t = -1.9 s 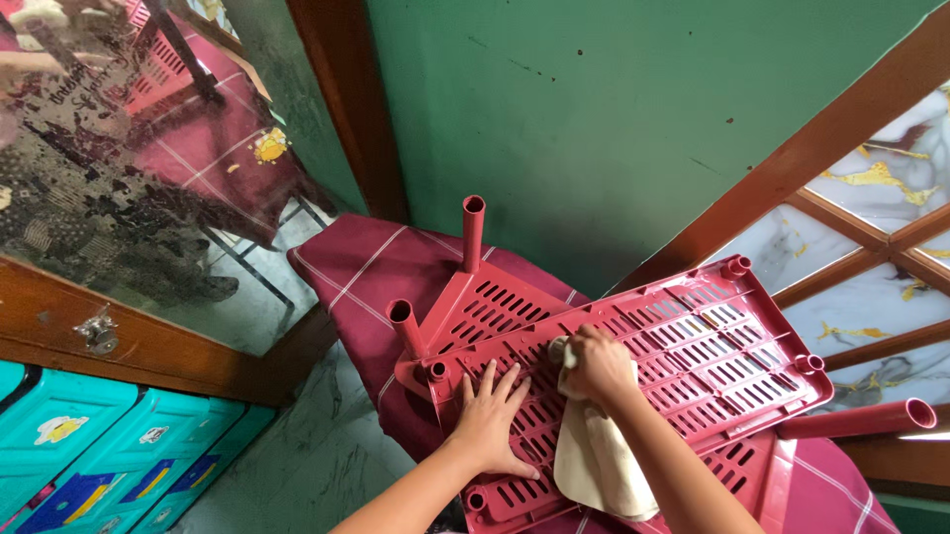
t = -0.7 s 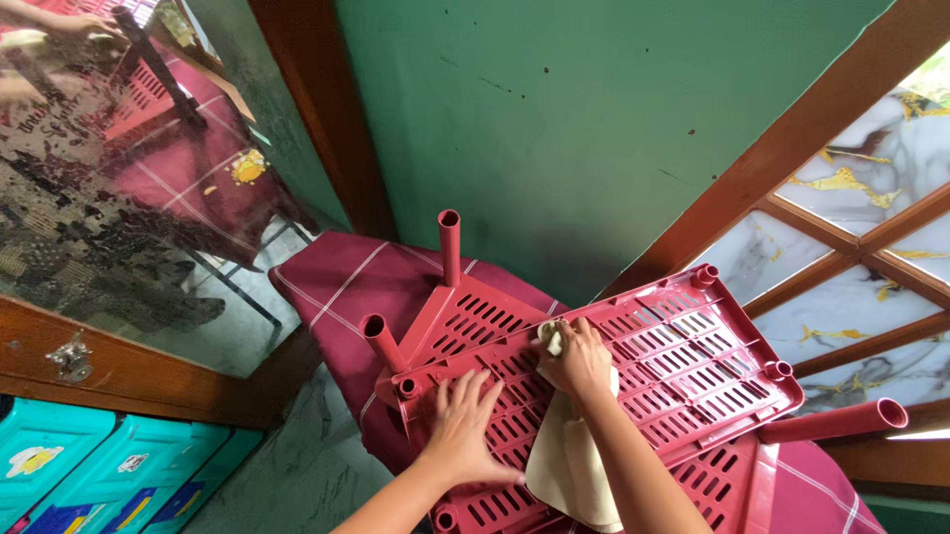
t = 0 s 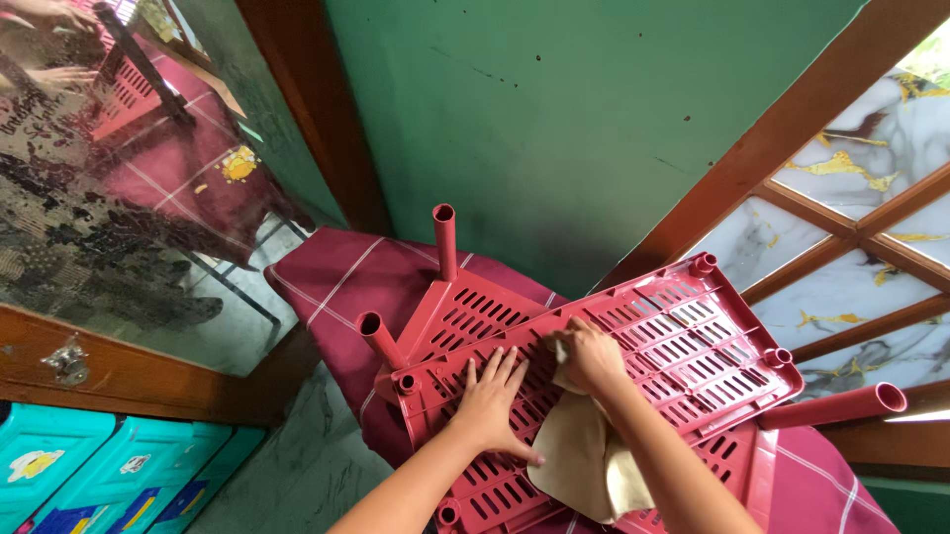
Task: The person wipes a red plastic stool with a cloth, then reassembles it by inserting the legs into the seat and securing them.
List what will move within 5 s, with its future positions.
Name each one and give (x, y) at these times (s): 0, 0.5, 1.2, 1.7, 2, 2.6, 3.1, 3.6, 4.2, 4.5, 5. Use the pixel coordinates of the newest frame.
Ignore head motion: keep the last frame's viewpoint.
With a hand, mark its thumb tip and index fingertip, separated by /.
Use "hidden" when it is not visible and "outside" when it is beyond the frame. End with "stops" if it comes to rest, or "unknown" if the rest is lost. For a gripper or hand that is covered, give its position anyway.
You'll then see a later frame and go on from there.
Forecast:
cream cleaning cloth: (579, 449) (589, 452) (604, 439) (601, 443) (600, 438) (593, 429) (612, 448) (608, 449) (615, 446) (691, 507) (682, 474)
red slotted plastic panel without legs: (600, 393) (599, 397) (592, 402) (590, 401) (593, 401) (589, 400) (582, 404) stops
left hand: (536, 466)/(518, 359) (538, 427)/(521, 361) (550, 415)/(541, 353) (549, 416)/(540, 352) (548, 417)/(541, 354) (545, 417)/(537, 355) (555, 419)/(536, 353) (555, 422)/(537, 355) (557, 424)/(536, 357) (567, 427)/(534, 352) (590, 490)/(576, 381)
right hand: (568, 361)/(554, 339) (585, 368)/(573, 351) (612, 360)/(605, 337) (597, 364)/(590, 348) (599, 346)/(593, 331) (568, 337)/(566, 318) (616, 387)/(608, 357) (615, 379)/(608, 359) (651, 391)/(655, 376) (701, 432)/(694, 398) (603, 424)/(588, 393)

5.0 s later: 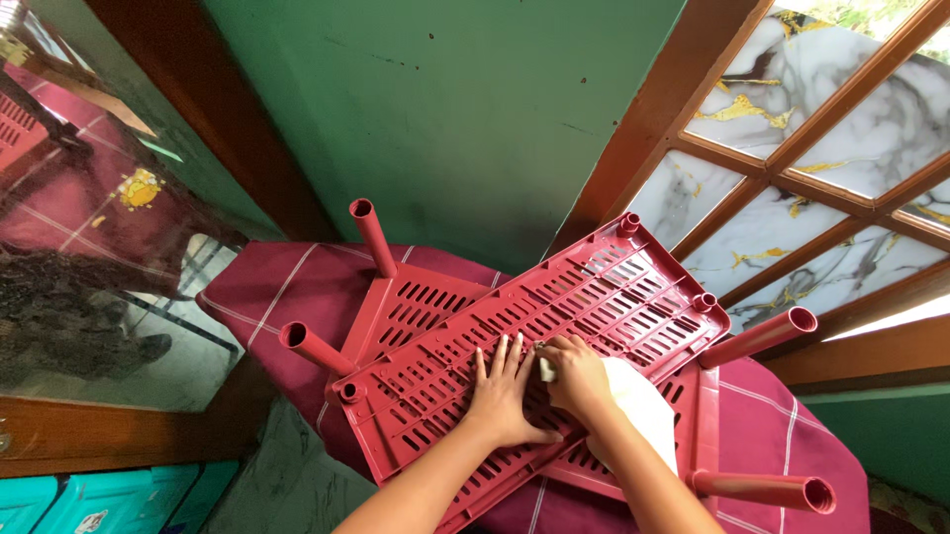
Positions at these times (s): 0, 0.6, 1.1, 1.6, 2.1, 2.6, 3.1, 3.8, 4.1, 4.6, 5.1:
cream cleaning cloth: (635, 412) (640, 411) (631, 401) (639, 400) (647, 416) (649, 425) (652, 419) (668, 420) (656, 419) (656, 430) (674, 437)
left hand: (553, 444)/(527, 345) (553, 443)/(527, 344) (553, 441)/(528, 345) (554, 445)/(528, 346) (554, 447)/(528, 348) (553, 446)/(527, 347) (556, 447)/(529, 349) (555, 444)/(528, 345) (553, 444)/(527, 346) (566, 446)/(558, 346) (568, 458)/(582, 377)
right hand: (559, 381)/(541, 354) (561, 383)/(545, 353) (595, 333)/(593, 316) (568, 344)/(563, 330) (604, 379)/(584, 351) (598, 367)/(585, 352) (582, 387)/(566, 373) (601, 380)/(587, 364) (613, 353)/(605, 338) (641, 393)/(637, 363) (607, 409)/(594, 383)

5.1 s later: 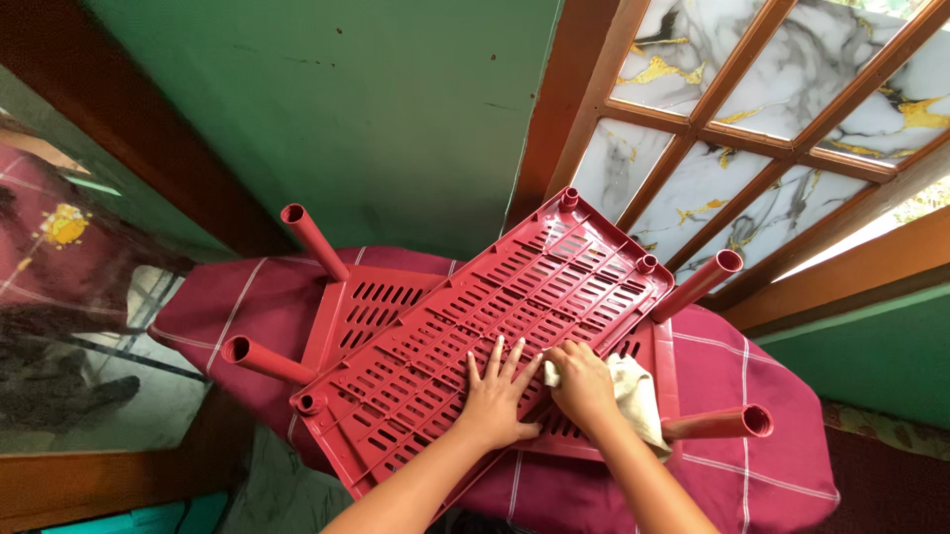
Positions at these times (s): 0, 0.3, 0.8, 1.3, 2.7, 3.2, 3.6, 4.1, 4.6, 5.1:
cream cleaning cloth: (629, 396) (618, 391) (637, 389) (633, 389) (625, 388) (623, 385) (622, 382) (620, 371) (620, 359) (614, 359)
red slotted plastic panel without legs: (487, 352) (480, 358) (476, 358) (474, 359) (471, 360) (466, 361) (468, 363) (466, 363) (462, 363) (455, 364)
left hand: (534, 434)/(537, 354) (524, 445)/(528, 363) (518, 447)/(523, 365) (517, 446)/(522, 365) (518, 452)/(518, 370) (531, 432)/(530, 362) (526, 439)/(532, 365) (541, 430)/(526, 342) (527, 432)/(516, 343) (518, 436)/(510, 345)
right hand: (566, 380)/(551, 357) (590, 370)/(582, 338) (593, 396)/(572, 372) (573, 392)/(564, 378) (624, 312)/(627, 303) (578, 345)/(574, 332) (592, 322)/(593, 306) (577, 305)/(584, 289) (554, 326)/(553, 307) (544, 327)/(538, 311)

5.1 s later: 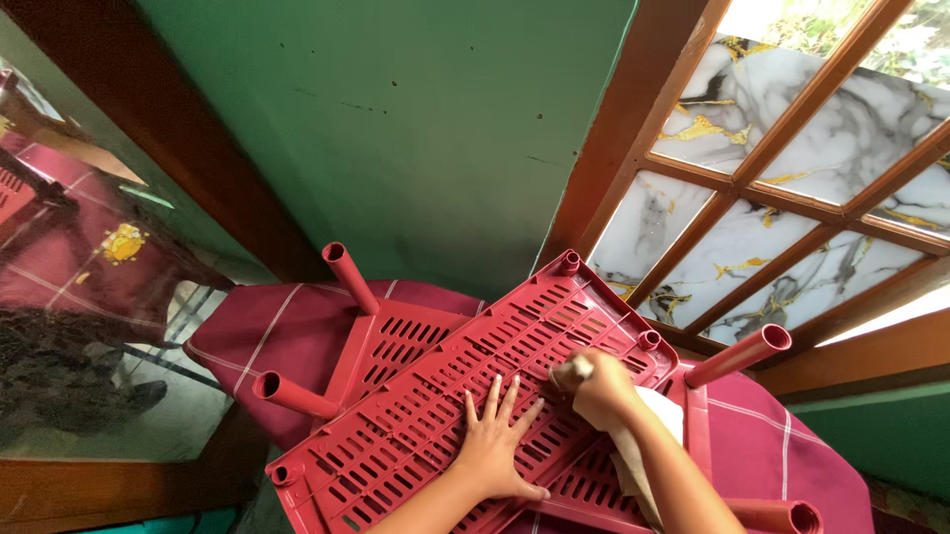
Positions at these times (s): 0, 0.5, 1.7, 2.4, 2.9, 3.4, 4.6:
cream cleaning cloth: (647, 427) (643, 410) (619, 413) (623, 393) (604, 386) (600, 404) (590, 364)
left hand: (540, 502)/(537, 400) (540, 501)/(533, 400) (536, 505)/(525, 407) (528, 481)/(504, 375) (524, 478)/(498, 380) (522, 476)/(497, 383) (513, 475)/(492, 375)
right hand: (574, 385)/(569, 367) (576, 358)/(567, 343) (541, 387)/(531, 370) (536, 344)/(539, 328) (516, 362)/(499, 358) (509, 375)/(498, 359) (513, 326)/(502, 308)

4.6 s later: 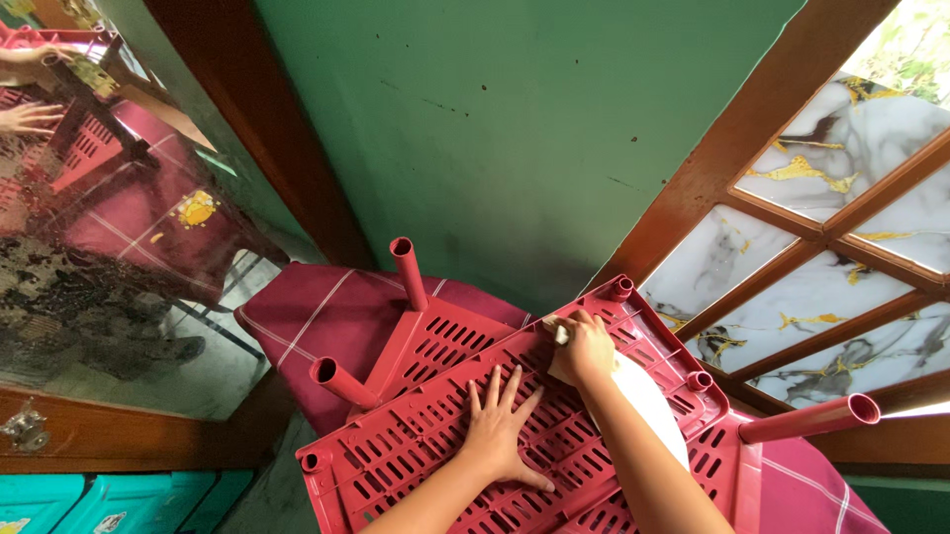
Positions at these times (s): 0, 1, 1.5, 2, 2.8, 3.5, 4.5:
cream cleaning cloth: (638, 398) (636, 416) (652, 410) (610, 401) (636, 408) (633, 411) (646, 427)
red slotted plastic panel without legs: (518, 426) (518, 425) (515, 428) (505, 425) (502, 427) (496, 427) (436, 421)
left hand: (543, 497)/(535, 389) (543, 495)/(536, 393) (538, 493)/(536, 396) (518, 494)/(523, 402) (519, 494)/(522, 402) (476, 495)/(449, 405) (167, 452)/(172, 456)
right hand: (562, 342)/(554, 322) (539, 357)/(528, 338) (562, 369)/(544, 358) (574, 338)/(576, 315) (584, 354)/(575, 334) (613, 323)/(609, 315) (667, 338)/(664, 329)

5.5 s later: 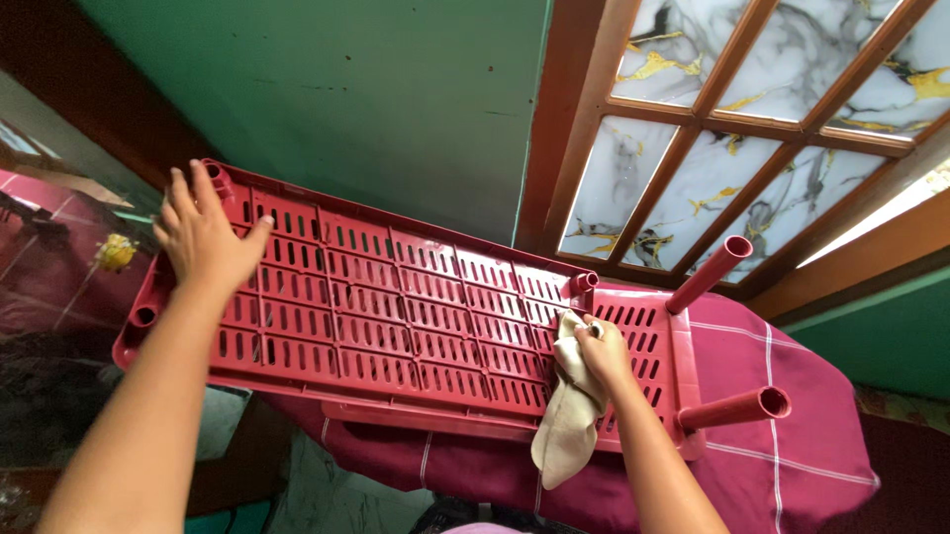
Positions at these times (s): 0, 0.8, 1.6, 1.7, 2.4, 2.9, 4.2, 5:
cream cleaning cloth: (572, 403) (566, 408) (564, 425) (564, 425) (563, 424) (597, 458) (577, 465) (576, 471)
red slotted plastic panel without legs: (378, 314) (359, 315) (360, 316) (362, 316) (363, 308) stops
left hand: (270, 219)/(191, 156) (518, 441)/(546, 378) (520, 438)/(544, 381) (519, 436)/(543, 380) (517, 432)/(540, 378) (519, 434)/(549, 372) (519, 427)/(538, 350) (518, 426)/(537, 350)
right hand: (579, 330)/(587, 316) (549, 302)/(559, 281) (566, 348)/(572, 341) (571, 341)/(578, 344) (576, 364)/(579, 359) (613, 389)/(616, 393) (538, 422)/(548, 385) (544, 452)/(542, 423)

